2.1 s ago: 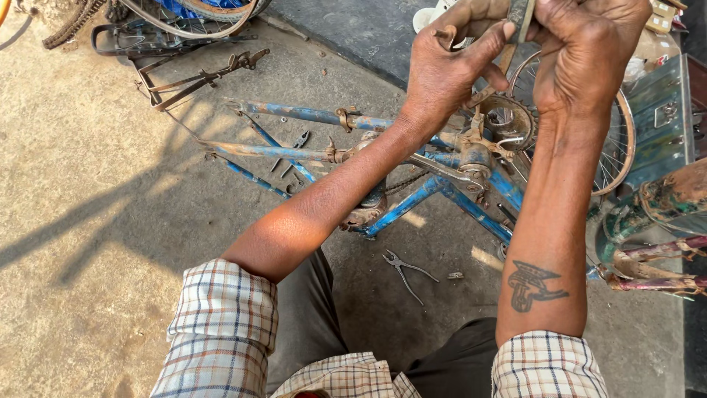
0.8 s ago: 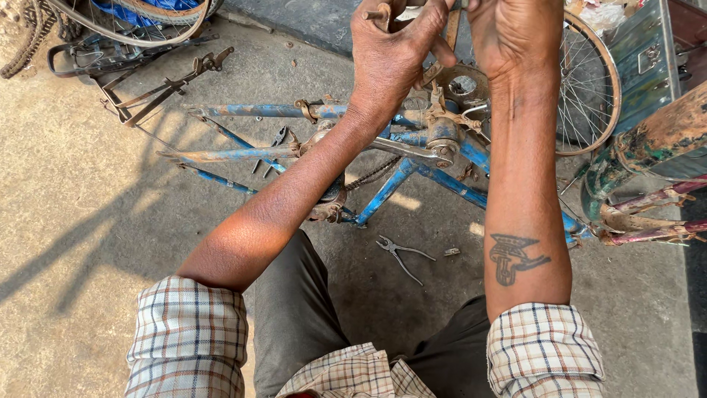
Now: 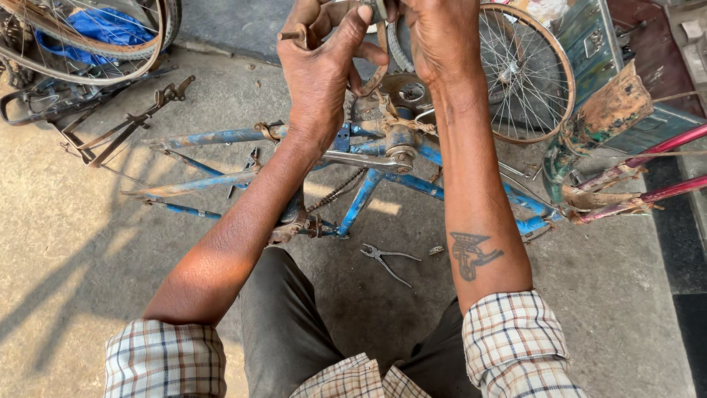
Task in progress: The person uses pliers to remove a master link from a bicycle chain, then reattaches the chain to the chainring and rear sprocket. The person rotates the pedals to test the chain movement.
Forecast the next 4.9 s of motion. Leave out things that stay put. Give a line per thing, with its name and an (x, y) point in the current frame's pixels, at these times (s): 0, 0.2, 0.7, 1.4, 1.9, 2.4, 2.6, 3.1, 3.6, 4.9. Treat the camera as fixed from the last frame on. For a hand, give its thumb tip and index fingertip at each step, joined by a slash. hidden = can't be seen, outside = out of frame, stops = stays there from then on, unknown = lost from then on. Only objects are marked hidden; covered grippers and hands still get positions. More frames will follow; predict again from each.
rusty brake stirrup: (365, 57) (362, 58) (362, 57) (357, 56) (354, 55) (353, 53) (355, 53) (353, 55) (355, 56) (311, 84)
grey brake pad: (376, 9) (368, 9) (364, 5) (355, 1) (340, 1) outside outside outside (353, 2) hidden
left hand: (361, 15)/outside (356, 19)/outside (346, 10)/outside outside outside outside outside outside outside (218, 50)/(252, 60)

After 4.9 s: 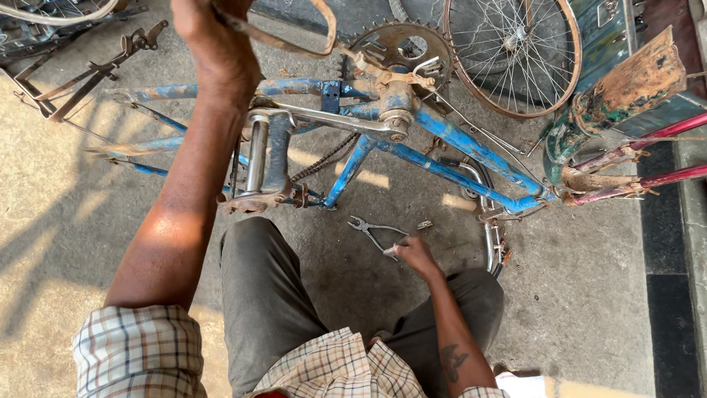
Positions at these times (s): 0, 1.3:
blue bicycle frame: (370, 137) (324, 135)
rusty brake stirrup: (296, 33) (290, 48)
left hand: outside (228, 60)/(243, 45)
right hand: (390, 240)/(393, 239) (417, 106)/(433, 70)

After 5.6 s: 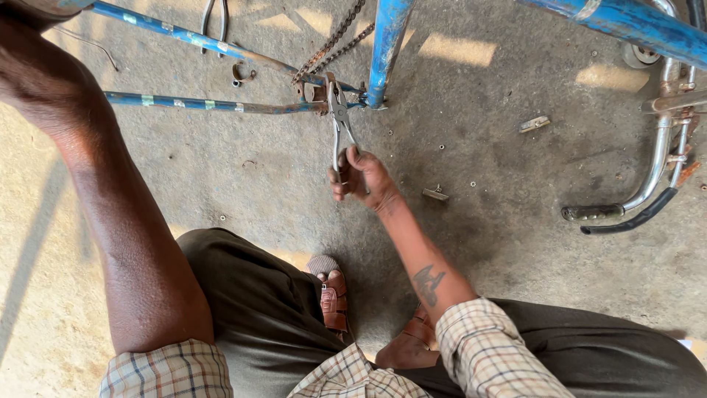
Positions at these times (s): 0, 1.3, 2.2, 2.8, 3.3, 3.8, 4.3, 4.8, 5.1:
steel pliers: (341, 127) (363, 122) (381, 110) (389, 108) (391, 104) (405, 105) (414, 104) (417, 77) (436, 79)
blue bicycle frame: (392, 22) (346, 43) stops
left hand: outside (318, 87)/(325, 79) (285, 59)/(344, 80) (307, 55)/(335, 79) (302, 52)/(335, 77) (302, 55)/(338, 78) (300, 53)/(343, 76) (308, 46)/(346, 81) (327, 58)/(349, 77)
right hand: (351, 136)/(341, 160) (358, 156)/(363, 120) (373, 158)/(387, 136) (387, 156)/(391, 127) (389, 152)/(397, 131) (404, 157)/(406, 129) (421, 149)/(432, 130) (435, 105)/(451, 87) (484, 111)/(475, 89)

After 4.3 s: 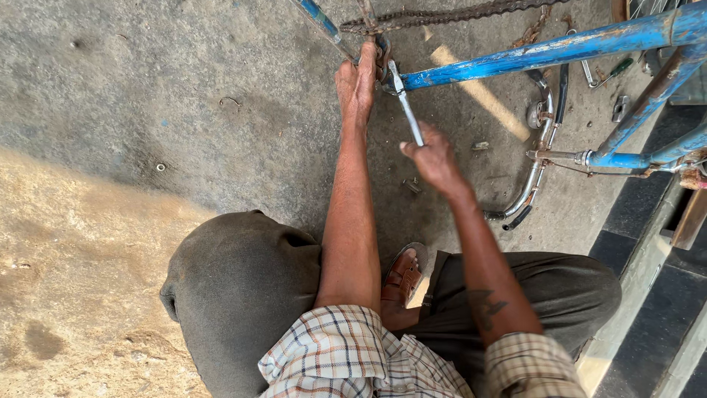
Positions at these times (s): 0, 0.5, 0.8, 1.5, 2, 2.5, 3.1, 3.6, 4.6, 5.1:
steel pliers: (405, 104) (437, 85) (431, 90) (442, 104) (438, 95) (444, 98) (422, 97) (387, 139) (434, 95) (403, 138)
left hand: (375, 13)/(380, 54) (387, 12)/(386, 61) (392, 33)/(391, 59) (393, 37)/(392, 63) (397, 30)/(394, 63) (400, 32)/(395, 63) (400, 33)/(400, 59) (384, 25)/(399, 40) (386, 32)/(394, 32) (389, 41)/(388, 36)
right hand: (403, 146)/(409, 131) (453, 116)/(455, 104) (463, 132)/(458, 111) (453, 137)/(447, 116) (452, 131)/(452, 109) (461, 132)/(450, 121) (427, 141)/(424, 123) (380, 169)/(375, 156) (426, 138)/(424, 126) (393, 165)/(392, 156)

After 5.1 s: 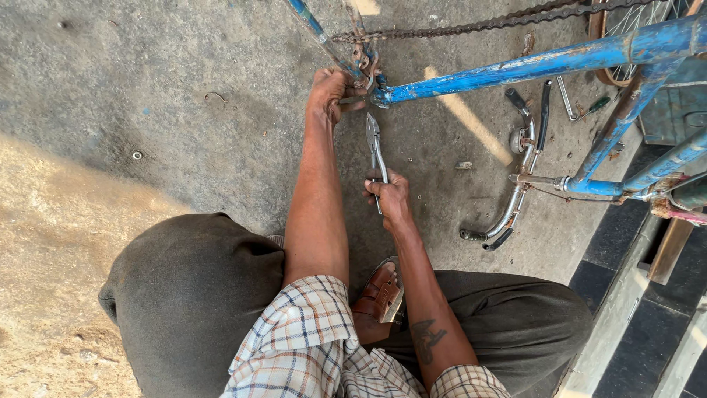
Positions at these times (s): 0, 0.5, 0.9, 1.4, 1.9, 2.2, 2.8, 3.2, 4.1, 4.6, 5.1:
steel pliers: (377, 155) (360, 132) (343, 110) (341, 112) (366, 135) (399, 106) (407, 102) (402, 104) (405, 107) (428, 112) (424, 118)
left hand: (363, 62)/(363, 57) (371, 47)/(376, 47) (356, 28)/(367, 34) (369, 52)/(360, 47) (363, 55)/(367, 63) (375, 70)/(367, 59) (367, 70)/(355, 68) (377, 73)/(356, 73) (385, 77)/(365, 68) (390, 82)/(373, 69) (401, 94)/(388, 88)
right hand: (365, 179)/(365, 171) (342, 149)/(345, 131) (323, 125)/(336, 109) (315, 128)/(334, 110) (347, 168)/(354, 146) (409, 147)/(404, 130) (419, 125)/(413, 117) (427, 138)/(420, 114) (418, 142)/(421, 129) (446, 129)/(433, 122) (446, 157)/(432, 135)

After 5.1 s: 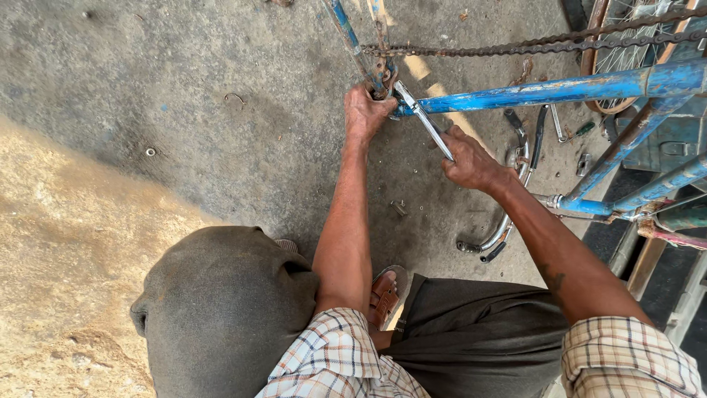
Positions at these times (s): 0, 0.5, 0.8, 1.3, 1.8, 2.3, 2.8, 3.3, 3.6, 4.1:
steel pliers: (424, 121) (423, 112) (421, 115) (414, 117) (414, 113) (407, 114) (419, 117) (433, 90) (417, 103) (422, 117)
left hand: (404, 93)/(391, 87) (396, 93)/(386, 85) (397, 93)/(384, 82) (394, 91)/(384, 87) (394, 93)/(381, 88) (392, 91)/(384, 84) (363, 79)/(365, 73) (336, 72)/(361, 69) (338, 56)/(363, 58) (326, 16)/(368, 21)
right hand: (444, 162)/(431, 139) (455, 155)/(439, 147) (445, 160)/(433, 137) (435, 156)/(428, 144) (428, 157)/(420, 156) (412, 157)/(411, 146) (413, 152)/(414, 144) (426, 147)/(426, 137) (411, 155)/(411, 147) (390, 153)/(389, 148)

